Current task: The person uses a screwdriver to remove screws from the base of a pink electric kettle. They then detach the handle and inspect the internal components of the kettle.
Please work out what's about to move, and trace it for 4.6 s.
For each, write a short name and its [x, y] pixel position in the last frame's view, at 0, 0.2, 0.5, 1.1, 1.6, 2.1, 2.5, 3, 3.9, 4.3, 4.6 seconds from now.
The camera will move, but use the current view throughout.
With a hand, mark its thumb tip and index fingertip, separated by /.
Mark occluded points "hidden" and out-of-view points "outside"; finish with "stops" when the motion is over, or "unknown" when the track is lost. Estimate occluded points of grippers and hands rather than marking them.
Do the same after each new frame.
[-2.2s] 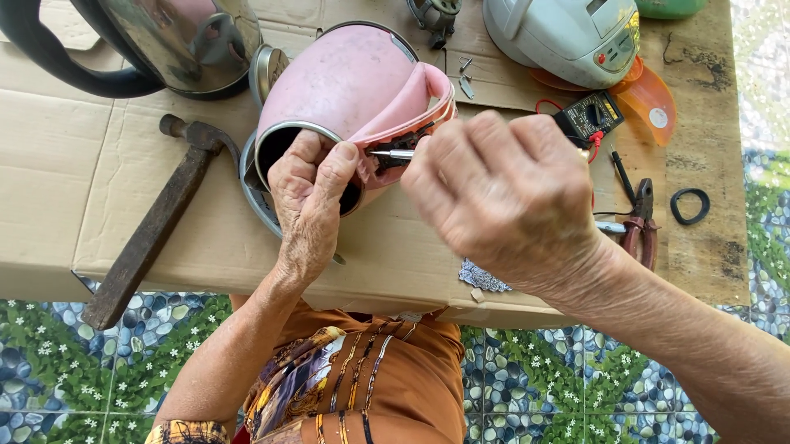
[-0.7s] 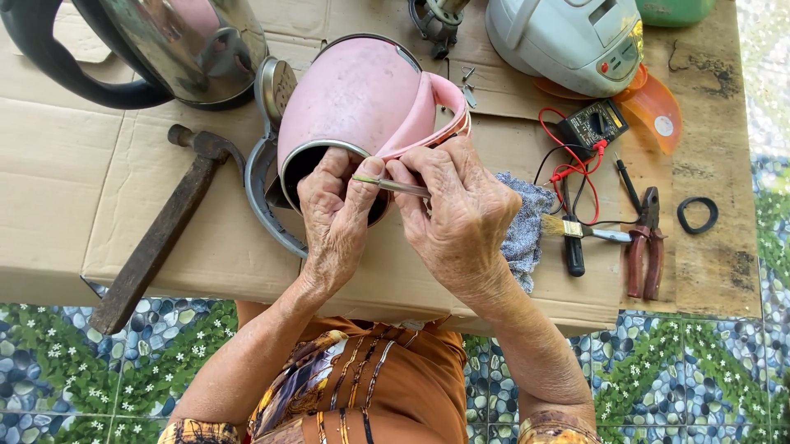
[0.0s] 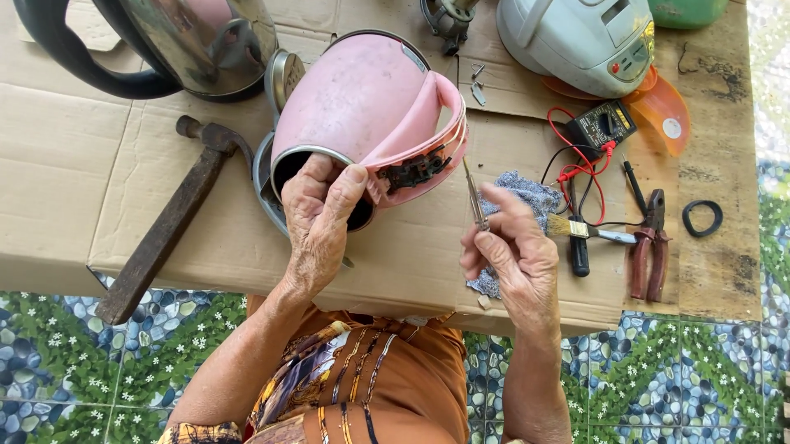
clear-handled tester screwdriver: [480, 220] [496, 223] [496, 235] [468, 239] [480, 221] [476, 218] [476, 220] [477, 218] [473, 214] [443, 225] [437, 219]
left hand: [371, 171]/[372, 197] [371, 169]/[375, 195] [350, 179]/[359, 180] [354, 189]/[358, 190] [358, 187]/[365, 187] [381, 181]/[379, 192] [382, 181]/[379, 195] [380, 181]/[377, 195] [366, 189]/[373, 186] [351, 174]/[361, 167] [371, 189]/[359, 162]
right hand: [483, 231]/[483, 189] [509, 230]/[509, 225] [478, 272]/[493, 215] [491, 258]/[503, 233] [510, 233]/[519, 221] [513, 225]/[513, 208] [512, 226]/[515, 212] [513, 224]/[515, 213] [472, 214]/[500, 207] [422, 239]/[445, 228] [425, 245]/[437, 231]

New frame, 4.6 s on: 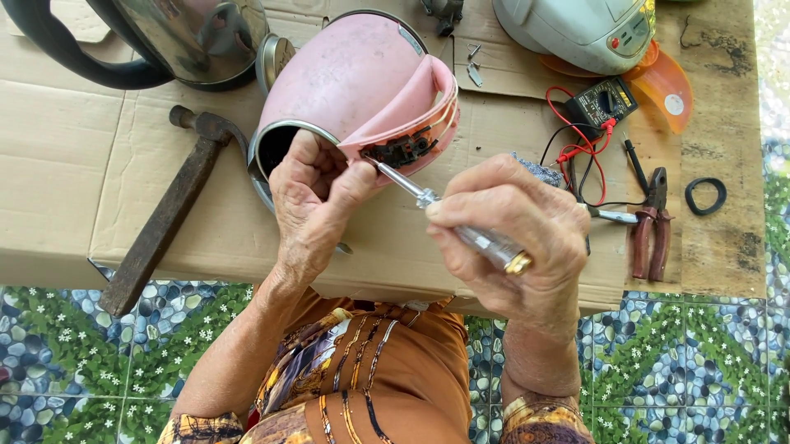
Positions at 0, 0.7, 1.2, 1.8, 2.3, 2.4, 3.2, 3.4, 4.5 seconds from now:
clear-handled tester screwdriver: [437, 205] [458, 197] [459, 189] [465, 182] [459, 190] [464, 189] [460, 186] [460, 187] [445, 192]
left hand: [370, 175]/[357, 147] [378, 173]/[362, 159] [370, 171]/[357, 162] [376, 171]/[362, 161] [373, 172]/[358, 163] [376, 173]/[361, 162] [364, 168]/[356, 167] [364, 165]/[355, 167] [348, 167]/[349, 161]
right hand: [425, 232]/[437, 217] [443, 210]/[471, 192] [454, 211]/[475, 194] [476, 193]/[505, 176] [465, 193]/[493, 176] [477, 184]/[499, 180] [465, 194]/[482, 174] [464, 195]/[477, 178] [467, 200]/[458, 180]

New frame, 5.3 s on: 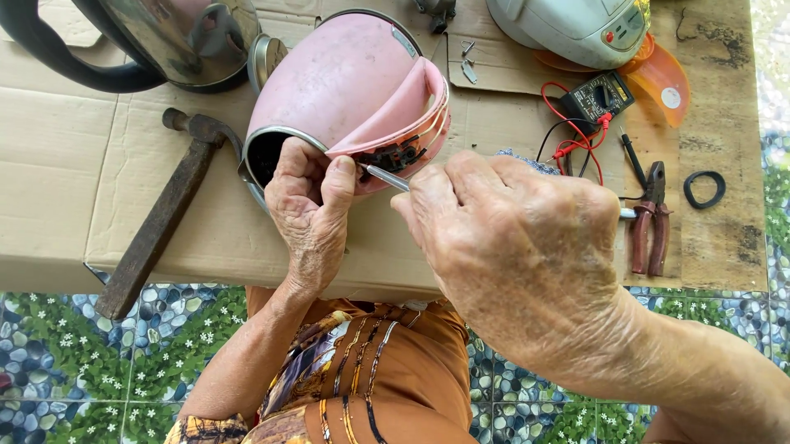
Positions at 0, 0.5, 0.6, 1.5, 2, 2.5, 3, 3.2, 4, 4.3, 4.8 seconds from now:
pink electric kettle: [342, 104] [344, 102] [343, 103] [342, 104] [345, 104] [345, 103] [348, 103] [347, 106] [355, 102] stops
clear-handled tester screwdriver: [395, 181] [392, 179] [391, 179] [384, 175] [390, 178] [408, 180] [493, 166] [454, 181] hidden hidden hidden
left hand: [346, 163]/[339, 158] [342, 163]/[343, 160] [343, 162]/[342, 160] [339, 169]/[336, 157] [343, 172]/[343, 158] [348, 167]/[346, 151] [354, 154]/[349, 155] [352, 158]/[345, 160] [357, 170]/[365, 166] [373, 165]/[376, 181] [383, 166]/[383, 176]
right hand: [414, 188]/[439, 187] [406, 166]/[411, 185] [395, 172]/[409, 194] [421, 166]/[420, 171] [415, 175]/[423, 191] [450, 160]/[444, 174] [484, 160]/[497, 160] [448, 176]/[462, 179] [389, 175]/[392, 167] [387, 168]/[394, 165] [395, 162]/[402, 167]

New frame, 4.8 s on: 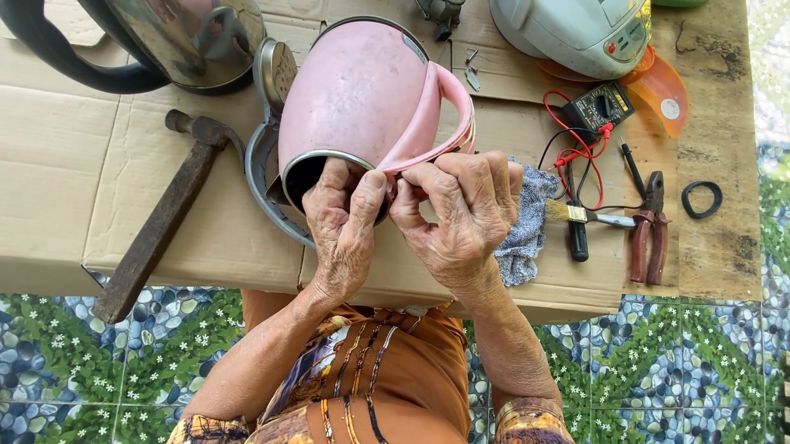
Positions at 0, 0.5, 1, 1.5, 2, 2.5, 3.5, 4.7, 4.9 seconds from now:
pink electric kettle: [364, 113] [364, 110] [365, 111] [363, 110] [357, 110] [339, 113] [339, 110] [348, 113] [345, 113]
left hand: [388, 173]/[387, 182] [391, 173]/[390, 180] [395, 175]/[391, 183] [384, 170]/[384, 183] [361, 174]/[364, 188] [337, 177]/[338, 193] [330, 176]/[335, 191] [359, 211]/[350, 194] [355, 214]/[345, 193]
right hand: [402, 170]/[408, 174] [405, 172]/[409, 174] [402, 167]/[408, 172] [435, 185]/[440, 186] [446, 167]/[449, 172] [438, 164]/[447, 142] [438, 140]/[442, 144] [373, 206]/[387, 164] [369, 207]/[381, 167]

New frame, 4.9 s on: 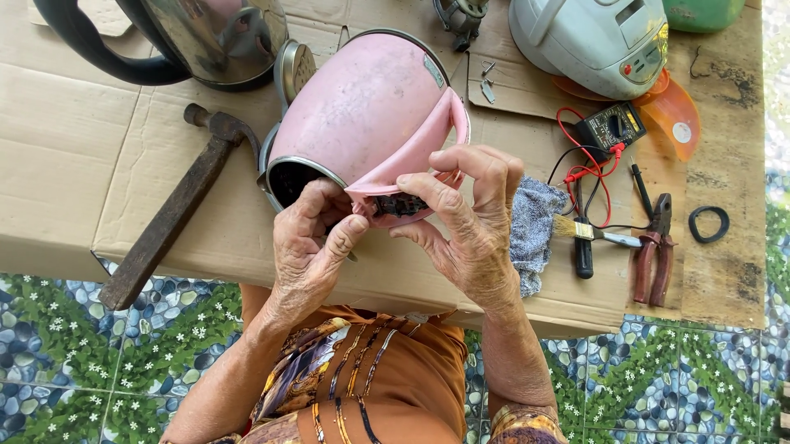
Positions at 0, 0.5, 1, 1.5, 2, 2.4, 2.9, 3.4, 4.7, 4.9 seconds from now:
pink electric kettle: [365, 126] [371, 142] [382, 173] [383, 183] [381, 165] [368, 133] [370, 87] [385, 73] [360, 108] [369, 113]
left hand: [367, 227]/[358, 205] [387, 253]/[373, 221] [394, 280]/[385, 263] [390, 292]/[386, 272] [400, 274]/[389, 253] [380, 216]/[371, 166] [379, 119]/[383, 101] [372, 56]/[369, 68] [292, 4]/[276, 32] [314, 23]/[316, 33]
right hand: [382, 222]/[399, 183] [389, 241]/[405, 209] [413, 281]/[419, 263] [411, 289]/[417, 276] [413, 266]/[421, 246] [400, 208]/[428, 156] [427, 111]/[442, 36] [428, 71]/outside [378, 25]/[405, 42] [381, 26]/[396, 19]

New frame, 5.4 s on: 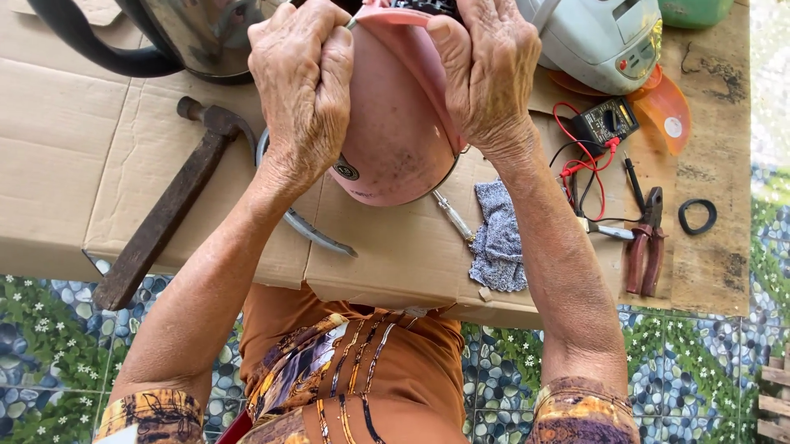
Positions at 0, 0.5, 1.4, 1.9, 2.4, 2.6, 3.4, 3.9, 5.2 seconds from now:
pink electric kettle: [389, 105] [395, 97] [395, 115] [404, 150] [436, 186] [436, 192] [436, 198] [425, 171] [371, 183]
left hand: [345, 35]/[354, 35] outside/[358, 1] [392, 122]/[398, 108] [438, 210]/[445, 184] [493, 264]/[505, 234] [515, 273]/[515, 241] [520, 277]/[523, 250] [474, 231]/[468, 210] [343, 256]/[333, 221]
right hand: [427, 19]/outside outside [485, 94]/[472, 41] [523, 168]/[503, 132] [593, 180]/[549, 195] [595, 179]/[556, 194] [594, 182]/[560, 195] [558, 168]/[531, 177] [372, 264]/[384, 212]

